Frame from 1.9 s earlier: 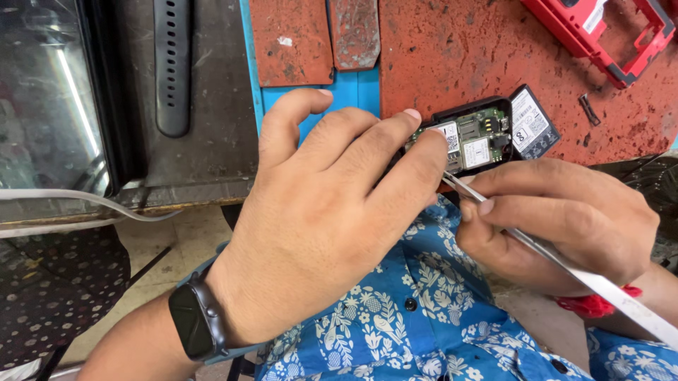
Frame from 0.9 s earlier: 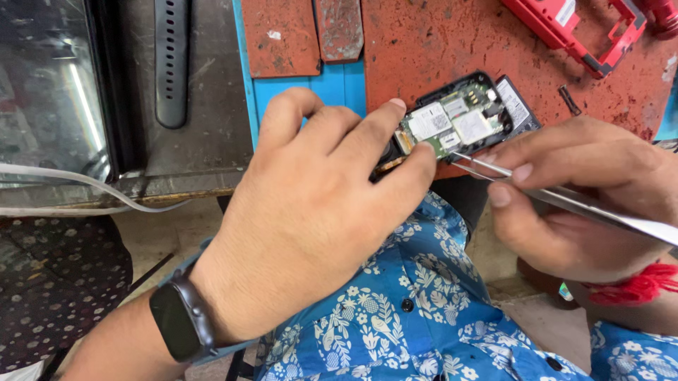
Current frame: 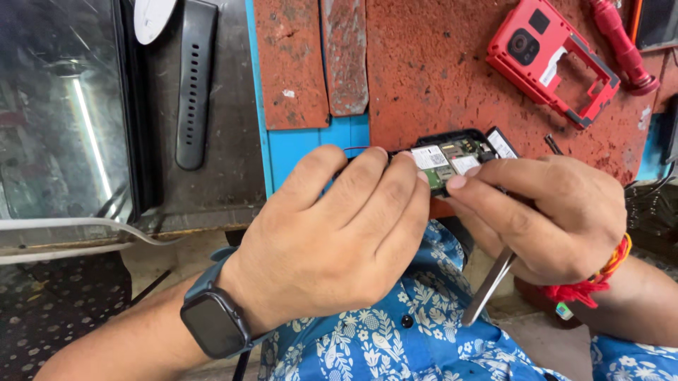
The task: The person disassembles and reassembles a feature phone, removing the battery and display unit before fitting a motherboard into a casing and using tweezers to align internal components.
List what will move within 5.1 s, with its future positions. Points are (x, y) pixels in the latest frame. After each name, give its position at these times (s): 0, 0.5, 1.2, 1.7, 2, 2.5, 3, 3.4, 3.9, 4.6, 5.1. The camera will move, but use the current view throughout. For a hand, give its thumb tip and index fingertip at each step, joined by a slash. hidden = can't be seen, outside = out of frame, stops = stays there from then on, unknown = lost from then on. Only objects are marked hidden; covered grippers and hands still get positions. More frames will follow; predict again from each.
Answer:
opened black feature phone: (428, 162) (431, 161) (448, 158) (439, 159) (434, 158) (430, 159) (427, 159) (420, 160) (408, 160) (409, 162) (441, 160)
metal tweezers: (500, 270) (540, 249) (600, 217) (609, 228) (587, 243) (573, 249) (570, 248) (666, 243) (586, 164) (496, 297) (558, 272)
black phone battery with white label: (501, 145) (501, 145) (501, 145) (501, 145) (501, 145) (501, 145) (501, 145) (501, 145) (507, 152) (447, 188) (461, 178)
left hand: (413, 218)/(419, 170) (404, 209)/(402, 192) (429, 214)/(451, 162) (422, 210)/(443, 165) (420, 213)/(440, 165) (416, 212)/(436, 161) (418, 213)/(433, 162) (417, 206)/(449, 153) (387, 216)/(413, 166) (390, 214)/(414, 169) (417, 197)/(423, 159)
right hand: (460, 192)/(459, 184) (663, 207)/(570, 200) (526, 196)/(569, 206) (542, 201)/(586, 200) (503, 187)/(543, 197) (493, 191)/(527, 198) (488, 187)/(523, 194) (603, 176)/(601, 175) (508, 165)/(536, 139) (458, 216)/(446, 216) (466, 200)/(505, 183)

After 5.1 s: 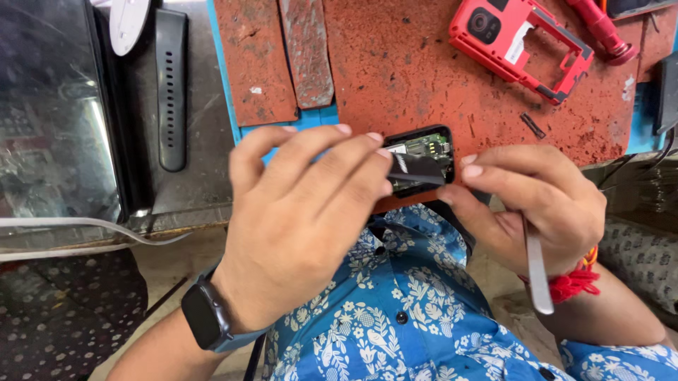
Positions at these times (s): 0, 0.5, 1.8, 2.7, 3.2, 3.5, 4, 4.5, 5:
opened black feature phone: (398, 153) (395, 158) (385, 164) (407, 147) (409, 146) (408, 145) (414, 145) (405, 173) (421, 185)
metal tweezers: (534, 254) (588, 265) (497, 223) (494, 216) (494, 216) (493, 217) (479, 216) (469, 240) (444, 244)
black phone battery with white label: (415, 169) (418, 190) (421, 155) (436, 151) (438, 150) (436, 150) (449, 149) (450, 169) (435, 205)
left hand: (382, 191)/(381, 154) (377, 189)/(376, 167) (389, 197)/(399, 169) (386, 194)/(403, 160) (385, 189)/(401, 161) (383, 194)/(404, 160) (412, 211)/(413, 156) (396, 215)/(418, 169) (412, 226)/(396, 193)
right hand: (444, 190)/(474, 170) (446, 217)/(494, 157) (441, 190)/(451, 159) (456, 188)/(476, 153) (457, 187)/(476, 153) (454, 187)/(472, 153) (449, 191)/(465, 147) (454, 223)/(454, 168) (435, 209)/(446, 166)

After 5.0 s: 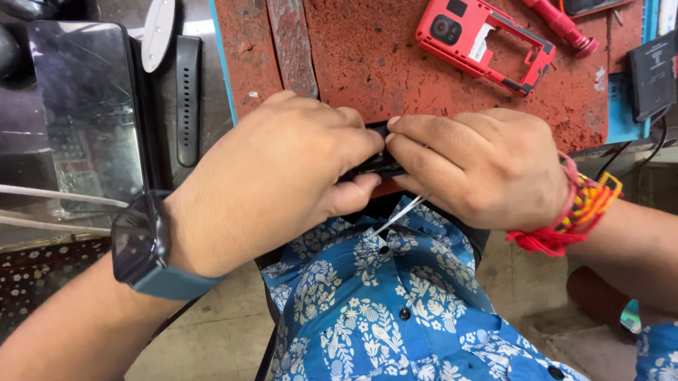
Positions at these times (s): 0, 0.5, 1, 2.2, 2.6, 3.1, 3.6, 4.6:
opened black feature phone: (376, 153) (394, 102) (407, 105) (416, 113) (402, 114) (409, 129) (374, 176) (378, 158)
metal tweezers: (406, 210) (521, 107) (513, 103) (511, 131) (502, 136) (505, 154) (466, 250) (437, 237)
left hand: (373, 191)/(359, 164) (352, 146)/(311, 30) (398, 165)/(345, 91) (402, 164)/(353, 99) (398, 165)/(352, 107) (404, 174)/(374, 125) (419, 204)/(401, 153) (362, 172)/(404, 103)
right hand: (398, 180)/(400, 138) (428, 152)/(431, 135) (430, 145)/(423, 143) (430, 157)/(414, 143) (434, 166)/(416, 147) (427, 170)/(416, 149) (410, 203)/(426, 159) (412, 204)/(429, 160)

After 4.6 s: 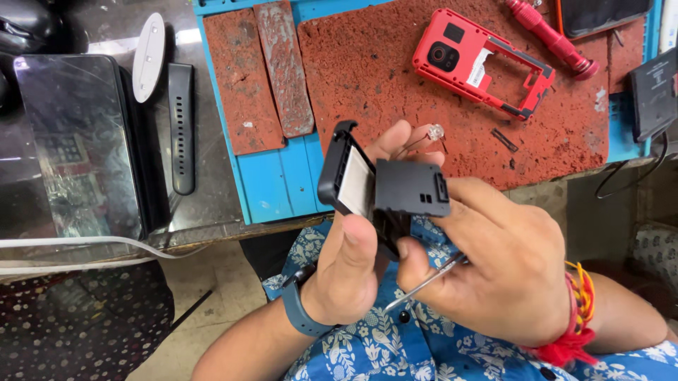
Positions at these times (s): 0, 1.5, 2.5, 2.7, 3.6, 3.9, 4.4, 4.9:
opened black feature phone: (371, 196) (366, 176) (365, 177) (366, 179) (365, 181) (365, 182) (359, 180) (357, 177)
metal tweezers: (434, 277) (538, 192) (520, 221) (520, 214) (515, 257) (512, 217) (518, 250) (518, 253)
left hand: (350, 228)/(397, 134) (385, 225)/(384, 110) (389, 238)/(390, 114) (384, 243)/(395, 121) (391, 241)/(383, 122) (383, 248)/(387, 119) (383, 238)/(379, 119) (379, 236)/(377, 116)
right hand: (408, 239)/(424, 197) (509, 212)/(522, 187) (451, 215)/(499, 195) (454, 217)/(502, 198) (441, 222)/(487, 219) (448, 216)/(495, 195) (451, 236)/(503, 219) (448, 231)/(503, 220)

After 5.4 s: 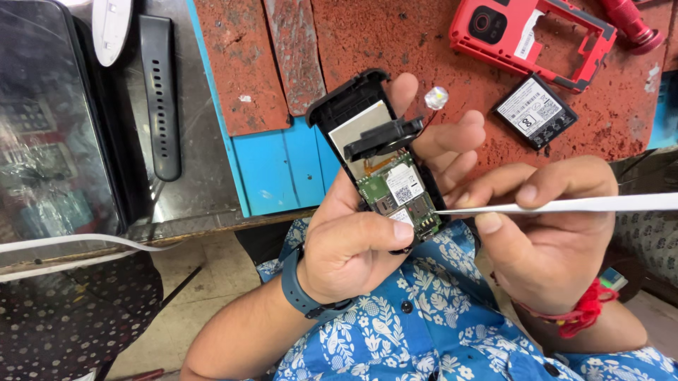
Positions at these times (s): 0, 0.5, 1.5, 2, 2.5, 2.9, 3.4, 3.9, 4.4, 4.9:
opened black feature phone: (379, 159) (381, 160) (384, 157) (382, 168) (386, 181) (403, 179) (418, 188) (425, 184) (408, 189) (398, 186)
metal tweezers: (556, 206) (568, 224) (573, 232) (579, 187) (625, 221) (495, 292) (466, 321) (501, 290) (483, 328) (510, 328)
left hand: (410, 232)/(409, 78) (429, 208)/(404, 80) (426, 210)/(406, 85) (443, 236)/(411, 104) (414, 245)/(398, 115) (426, 231)/(418, 124) (441, 240)/(430, 136) (437, 240)/(440, 140) (430, 254)/(413, 105) (398, 228)/(408, 102)
right hand: (487, 214)/(538, 189) (510, 217)/(559, 202) (528, 222)/(574, 204) (541, 204)/(554, 200) (570, 234)/(573, 238) (462, 259)/(459, 232) (477, 283)/(456, 246) (449, 280)/(472, 231) (441, 263)/(457, 238) (452, 265)/(482, 233)

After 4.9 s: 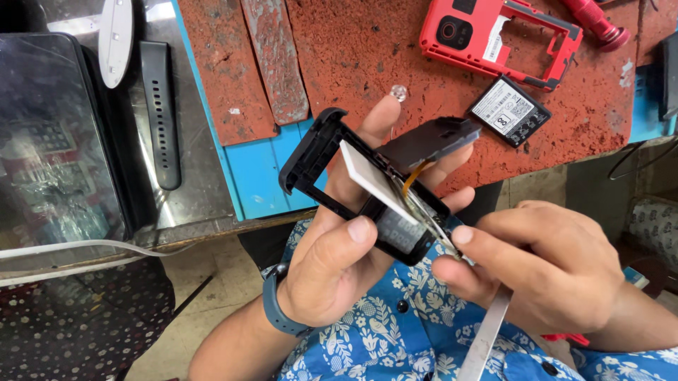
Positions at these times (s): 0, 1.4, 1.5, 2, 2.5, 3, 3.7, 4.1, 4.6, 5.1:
opened black feature phone: (376, 188) (366, 196) (367, 194) (369, 195) (367, 202) (337, 212) (376, 205) (385, 200) (370, 182) (365, 175)
metal tweezers: (493, 323) (533, 218) (542, 216) (507, 209) (488, 224) (463, 304) (509, 249) (496, 238) (451, 233) (477, 191)
left hand: (364, 227)/(383, 108) (389, 257)/(350, 107) (390, 256)/(351, 104) (398, 243)/(355, 110) (401, 242)/(356, 120) (390, 248)/(351, 117) (374, 258)/(384, 188) (403, 224)/(386, 185) (392, 203)/(387, 160) (376, 199)/(359, 137)
right hand: (438, 263)/(461, 230) (442, 246)/(447, 185) (445, 243)/(452, 186) (436, 237)/(447, 183) (434, 239)/(444, 200) (427, 248)/(433, 220) (433, 244)/(441, 219) (446, 219)/(474, 200) (417, 203)/(452, 169) (433, 212)/(441, 174)

